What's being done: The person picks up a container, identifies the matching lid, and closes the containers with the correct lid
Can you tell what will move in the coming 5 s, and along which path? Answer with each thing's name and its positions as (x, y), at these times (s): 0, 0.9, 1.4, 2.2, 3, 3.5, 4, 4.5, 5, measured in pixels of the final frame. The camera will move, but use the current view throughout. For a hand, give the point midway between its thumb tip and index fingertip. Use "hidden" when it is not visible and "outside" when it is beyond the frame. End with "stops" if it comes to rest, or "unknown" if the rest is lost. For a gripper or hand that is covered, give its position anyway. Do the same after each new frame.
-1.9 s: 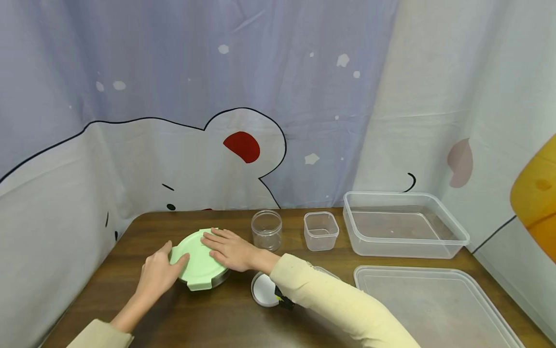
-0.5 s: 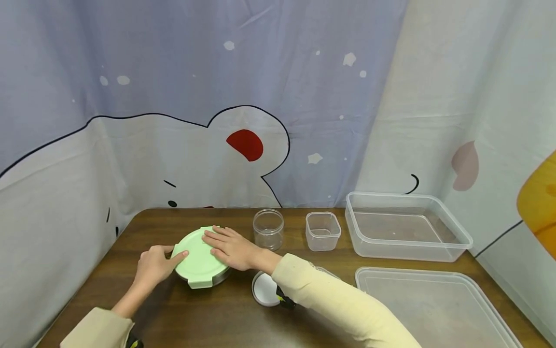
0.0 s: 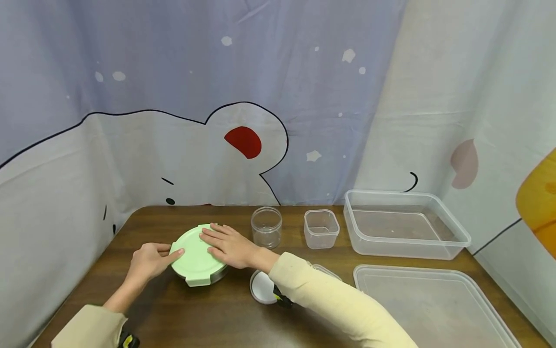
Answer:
round container with green lid: (200, 255) (200, 255) (200, 255) (186, 253) (182, 246) (182, 238) stops
left hand: (180, 246) (179, 246) (179, 243) (166, 239) (160, 235) (157, 230) (167, 231) (192, 224) (226, 221)
right hand: (205, 241) (205, 241) (205, 242) (208, 239) (207, 239) (200, 229) (202, 229) (220, 222) (247, 218)

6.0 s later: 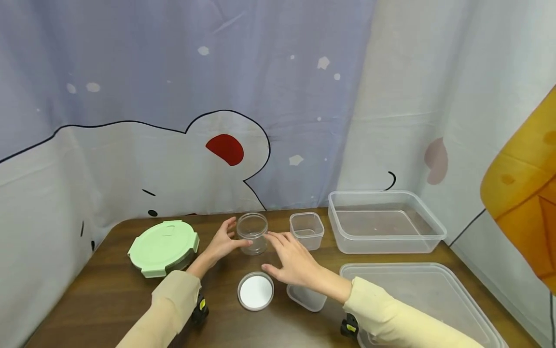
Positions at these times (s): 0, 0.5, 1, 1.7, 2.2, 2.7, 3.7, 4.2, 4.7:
clear round jar: (252, 234) (252, 234) (251, 236) (246, 242) (245, 244) (244, 245) (245, 247) stops
round jar lid with green and white label: (255, 291) (255, 291) (254, 290) (252, 293) (254, 288) (260, 263) (255, 232) (247, 224) (243, 227)
left hand: (243, 227) (252, 228) (252, 232) (247, 238) (245, 241) (244, 241) (245, 245) stops
right hand: (263, 248) (256, 272) (250, 286) (250, 290) (251, 285) (256, 263) (255, 228) (253, 221) (249, 223)

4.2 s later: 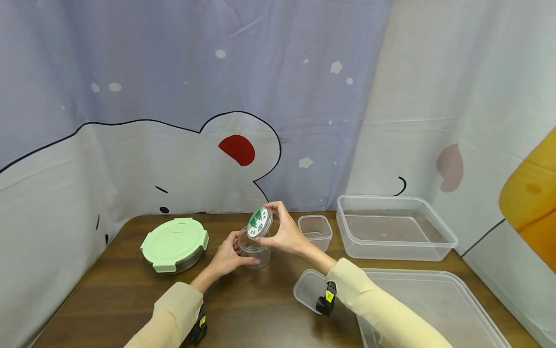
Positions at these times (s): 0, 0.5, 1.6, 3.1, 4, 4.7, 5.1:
round jar lid with green and white label: (259, 223) (254, 226) (254, 232) stops
right hand: (262, 221) (258, 223) (257, 231) (257, 229) (249, 238) (249, 238) (244, 239)

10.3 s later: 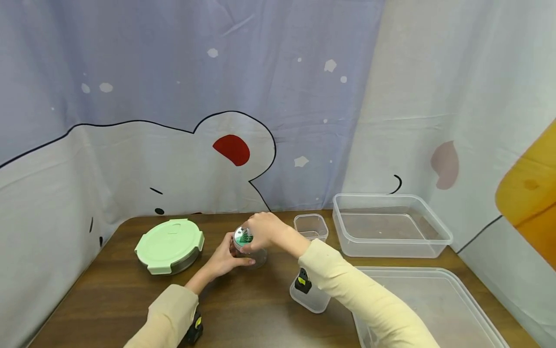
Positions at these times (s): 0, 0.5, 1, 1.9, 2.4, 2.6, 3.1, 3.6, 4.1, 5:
right hand: (244, 239) (245, 241) (237, 231) (239, 239) (237, 237) (237, 236) (239, 240) (235, 230) (242, 240) (241, 239)

